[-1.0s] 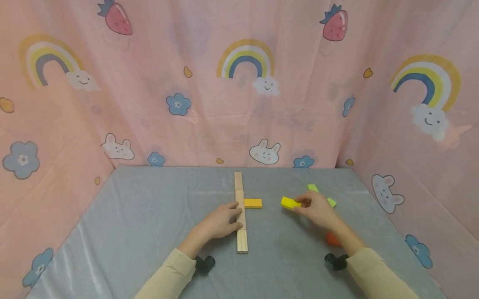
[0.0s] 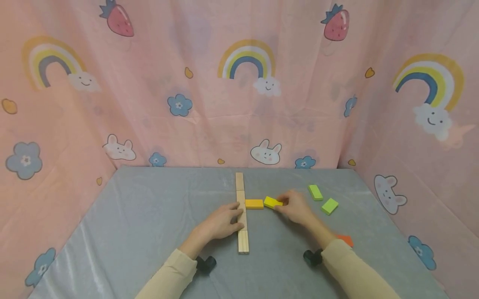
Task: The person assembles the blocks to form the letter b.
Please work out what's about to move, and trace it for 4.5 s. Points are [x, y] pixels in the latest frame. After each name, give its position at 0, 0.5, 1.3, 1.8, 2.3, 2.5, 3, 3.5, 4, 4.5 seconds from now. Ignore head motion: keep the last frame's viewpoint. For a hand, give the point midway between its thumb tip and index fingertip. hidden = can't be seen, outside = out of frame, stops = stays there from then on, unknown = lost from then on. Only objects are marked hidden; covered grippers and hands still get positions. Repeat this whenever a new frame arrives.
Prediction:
red-orange block: [345, 240] [345, 240] [345, 240] [345, 240] [345, 240] [345, 240] [339, 241] [339, 243] [331, 241] [321, 236]
right hand: [283, 203] [282, 205] [294, 211] [312, 224] [331, 230] [337, 232] [346, 240] [345, 245] [331, 240] [319, 234]

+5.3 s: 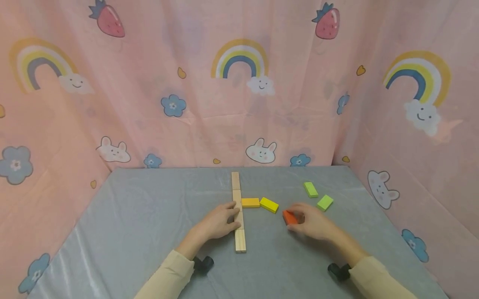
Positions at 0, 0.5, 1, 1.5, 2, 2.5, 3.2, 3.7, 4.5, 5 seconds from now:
light green block: [325, 203] [325, 203] [325, 203] [325, 203] [325, 203] [325, 203] [325, 202] [325, 204] [316, 220] [303, 227]
right hand: [292, 218] [285, 216] [284, 217] [285, 218] [298, 216] [314, 205] [326, 200] [327, 203] [318, 219] [305, 227]

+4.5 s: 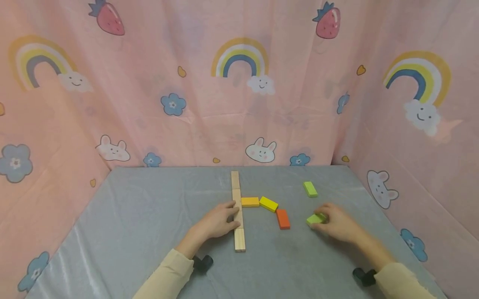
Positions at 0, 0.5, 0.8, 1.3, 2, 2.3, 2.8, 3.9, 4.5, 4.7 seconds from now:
light green block: [316, 219] [302, 226] [296, 229] [284, 233] [275, 235] stops
right hand: [317, 219] [304, 226] [298, 229] [288, 233] [278, 236] [277, 237] [279, 237] [296, 217] [303, 198] [307, 192]

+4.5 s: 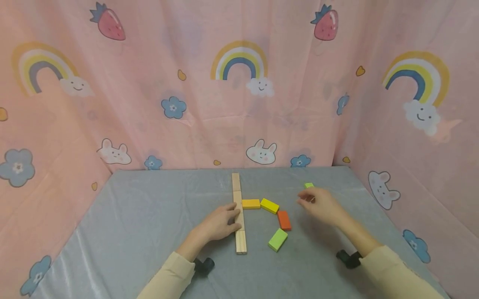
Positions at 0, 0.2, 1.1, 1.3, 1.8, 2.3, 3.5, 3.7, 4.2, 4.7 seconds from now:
light green block: [309, 186] [309, 186] [311, 190] [311, 189] [310, 190] [305, 196] [288, 205] [282, 208] [273, 216] [267, 225]
right hand: [303, 199] [308, 193] [319, 191] [318, 191] [319, 192] [314, 196] [298, 206] [292, 209] [283, 217] [274, 226]

